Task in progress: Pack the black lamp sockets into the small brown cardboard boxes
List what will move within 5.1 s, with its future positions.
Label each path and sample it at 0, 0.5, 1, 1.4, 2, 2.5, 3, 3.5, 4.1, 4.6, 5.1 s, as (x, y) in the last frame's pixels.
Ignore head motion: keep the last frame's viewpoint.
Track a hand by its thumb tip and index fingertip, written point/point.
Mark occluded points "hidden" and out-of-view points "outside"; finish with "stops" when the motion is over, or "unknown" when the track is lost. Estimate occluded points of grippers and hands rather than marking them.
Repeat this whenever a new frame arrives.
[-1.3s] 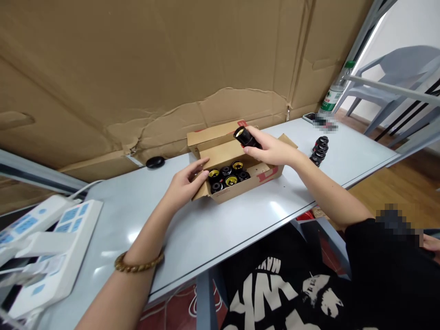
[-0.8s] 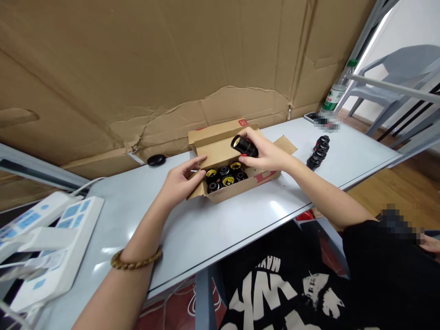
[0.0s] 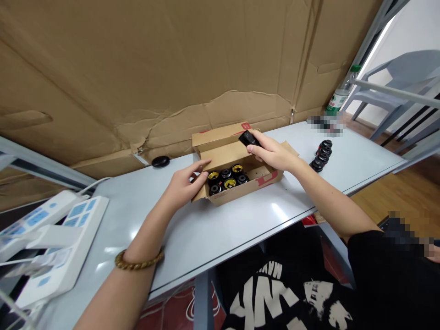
black lamp socket: (250, 140) (250, 147) (252, 146) (253, 143) (253, 145) (253, 145) (251, 146) (257, 145) (256, 160) (251, 166) (247, 168)
right hand: (246, 146)/(244, 143) (244, 157)/(241, 144) (247, 156)/(243, 144) (247, 150)/(241, 139) (247, 155)/(242, 142) (247, 155)/(242, 141) (244, 153)/(238, 139) (256, 159)/(251, 137) (251, 167)/(249, 160) (253, 171)/(243, 167) (277, 134)/(276, 131)

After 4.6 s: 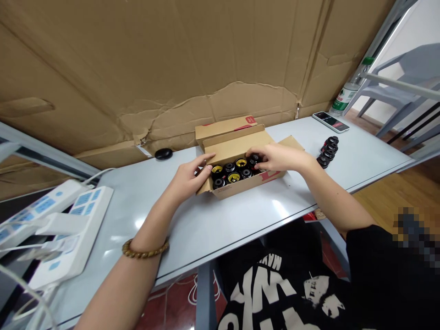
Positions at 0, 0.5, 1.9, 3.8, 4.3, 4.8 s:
black lamp socket: (333, 140) hidden (248, 144) (252, 138) (257, 133) (257, 137)
right hand: (257, 166)/(247, 162) (283, 129)/(283, 125) (249, 147)/(236, 140) (253, 139)/(241, 131) (254, 137)/(244, 126) (256, 135)/(244, 133)

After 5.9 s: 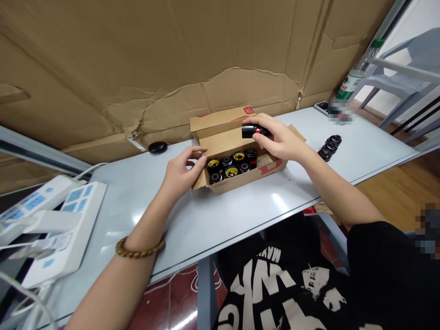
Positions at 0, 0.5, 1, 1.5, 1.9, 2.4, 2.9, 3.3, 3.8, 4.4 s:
black lamp socket: (254, 131) (254, 139) (263, 140) (259, 158) (255, 165) stops
black lamp socket: (335, 140) (335, 140) (335, 140) (335, 140) (335, 140) (335, 140) (307, 128) (275, 114) (256, 142) (255, 141)
right hand: (254, 136)/(241, 127) (253, 139)/(240, 136) (263, 149)/(247, 132) (264, 164)/(258, 157) (257, 165)/(252, 164) (318, 110)/(318, 108) unknown

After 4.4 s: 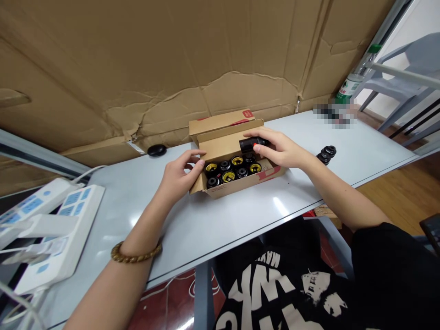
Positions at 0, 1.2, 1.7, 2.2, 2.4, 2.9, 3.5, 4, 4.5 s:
black lamp socket: (253, 145) (261, 132) (263, 130) (264, 132) (262, 135) (260, 135) (260, 138) (261, 137) (267, 144)
right hand: (254, 148)/(243, 140) (261, 138)/(253, 127) (263, 137)/(255, 122) (265, 136)/(254, 126) (262, 141)/(255, 130) (263, 137)/(252, 129) (261, 142)/(253, 133) (262, 142)/(253, 134) (270, 156)/(264, 138)

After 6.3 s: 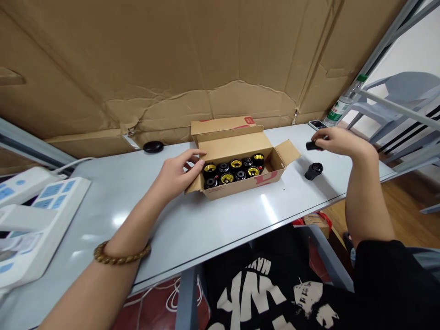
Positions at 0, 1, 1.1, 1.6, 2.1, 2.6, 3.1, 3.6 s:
black lamp socket: hidden (259, 141) (259, 141) (258, 144) (262, 138) (263, 141) (266, 151) (268, 139)

